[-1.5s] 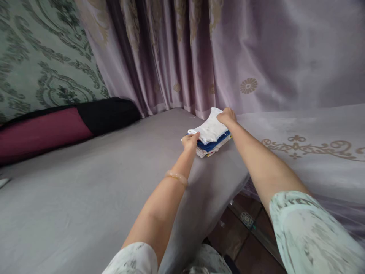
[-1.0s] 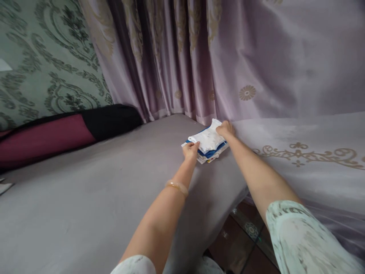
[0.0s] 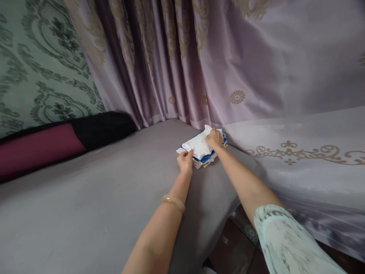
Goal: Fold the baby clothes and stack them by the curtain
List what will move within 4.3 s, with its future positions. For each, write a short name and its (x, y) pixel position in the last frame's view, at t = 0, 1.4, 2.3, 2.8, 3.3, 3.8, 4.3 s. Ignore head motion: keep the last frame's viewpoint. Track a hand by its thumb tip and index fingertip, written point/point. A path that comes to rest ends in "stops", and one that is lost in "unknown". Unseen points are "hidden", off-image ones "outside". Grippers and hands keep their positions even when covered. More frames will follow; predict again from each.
left hand: (193, 149)/(191, 154) (186, 150)/(186, 155) (134, 171)/(135, 171) (118, 174)/(120, 177) (61, 195)/(66, 193) outside outside
right hand: (211, 136)/(212, 132) (193, 140)/(196, 136) (184, 150)/(184, 143) (165, 157)/(164, 150) (112, 183)/(111, 184) stops

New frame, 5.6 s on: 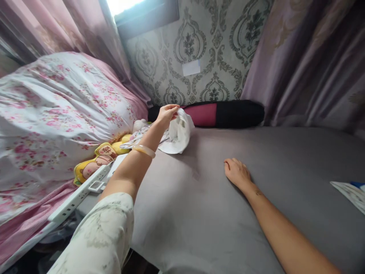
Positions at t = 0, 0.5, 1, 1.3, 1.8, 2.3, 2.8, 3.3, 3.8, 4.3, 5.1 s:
white baby shirt with bear pocket: (177, 132) (214, 138) (230, 144) (244, 157) (244, 161) (241, 153) (228, 149) (238, 123) (235, 135) (232, 137) (220, 189)
left hand: (179, 107)/(179, 107) (221, 116)/(219, 108) (211, 119)/(212, 113) (216, 132)/(214, 132) (220, 146)/(214, 145) (214, 132)/(211, 138) (205, 120)/(201, 124) (207, 107)/(204, 111) (211, 104)/(208, 110) (207, 107)/(206, 110) (203, 144)/(202, 146)
right hand: (227, 164)/(224, 164) (220, 152)/(221, 153) (249, 139)/(252, 140) (264, 139)/(261, 140) (265, 142)/(266, 144) (267, 138)/(262, 140) (268, 123)/(265, 129) (274, 108)/(268, 114) (266, 101)/(263, 108) (270, 103)/(265, 107) (242, 148)/(242, 151)

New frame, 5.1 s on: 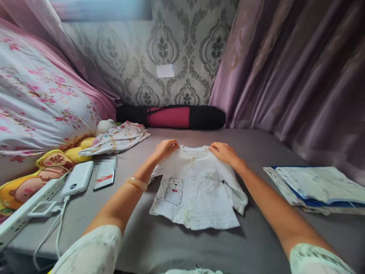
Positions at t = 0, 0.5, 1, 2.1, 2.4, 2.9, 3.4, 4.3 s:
white baby shirt with bear pocket: (194, 185) (193, 183) (193, 170) (193, 169) (192, 168) (192, 168) (194, 168) (191, 166)
left hand: (179, 146)/(178, 147) (180, 149)/(179, 150) (181, 142)/(180, 143) (183, 142)/(181, 141) (188, 150)/(185, 145) (188, 151)/(183, 145) (189, 151)/(184, 145) (208, 164)/(207, 159)
right hand: (210, 148)/(210, 150) (205, 152)/(206, 153) (205, 144)/(206, 145) (203, 143)/(203, 143) (195, 149)/(198, 144) (205, 143)/(204, 139) (227, 174)/(228, 168) (256, 168)/(256, 173)

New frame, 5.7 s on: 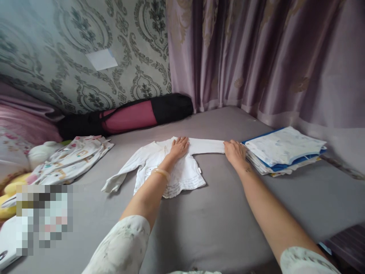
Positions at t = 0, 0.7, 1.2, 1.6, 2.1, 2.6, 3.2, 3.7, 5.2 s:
left hand: (188, 143)/(189, 139) (189, 144)/(187, 138) (173, 174)/(174, 163) (156, 189)/(158, 174) (112, 182)/(114, 179) (111, 183)/(111, 183) (90, 184)/(94, 181) (105, 176)/(103, 182) (99, 174)/(101, 175)
right hand: (227, 145)/(224, 145) (229, 146)/(226, 143) (175, 148)/(178, 141) (173, 146)/(176, 139) (165, 145)/(171, 138) (142, 151)/(145, 146) (140, 156)/(144, 147) unknown

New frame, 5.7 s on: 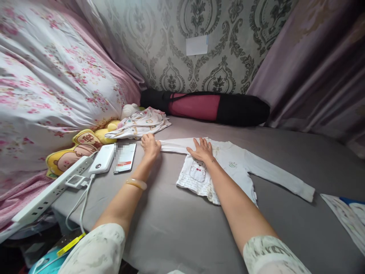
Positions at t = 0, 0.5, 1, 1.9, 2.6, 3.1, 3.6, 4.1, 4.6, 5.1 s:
left hand: (159, 141)/(157, 139) (170, 148)/(174, 146) (174, 147)/(172, 143) (186, 177)/(176, 182) (182, 178)/(177, 172) (207, 202)/(211, 192) (208, 183)/(199, 187) (208, 180)/(199, 185) (208, 180)/(202, 185) (214, 200)/(213, 199)
right hand: (188, 148)/(194, 139) (187, 148)/(194, 139) (188, 148)/(195, 139) (252, 193)/(258, 205) (257, 203)/(256, 204) (223, 204)/(217, 200) (223, 203)/(217, 197) (220, 206)/(216, 196) (225, 189)/(224, 190) (220, 191)/(218, 192)

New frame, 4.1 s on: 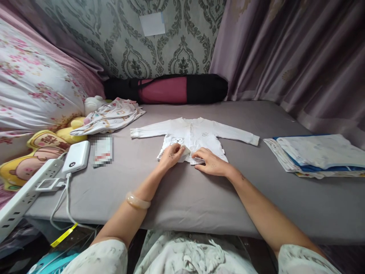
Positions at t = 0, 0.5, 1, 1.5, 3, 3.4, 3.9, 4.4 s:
left hand: (185, 148)/(179, 154) (185, 147)/(182, 154) (192, 161)/(192, 162) (157, 146)/(158, 147) (163, 149)/(159, 150) (185, 139)/(187, 134) (187, 148)/(186, 139) (183, 159)/(181, 147)
right hand: (197, 164)/(193, 158) (198, 150)/(200, 153) (195, 153)/(195, 155) (221, 146)/(218, 149) (220, 151)/(225, 155) (197, 135)/(197, 129) (193, 153)/(193, 141) (194, 180)/(187, 166)

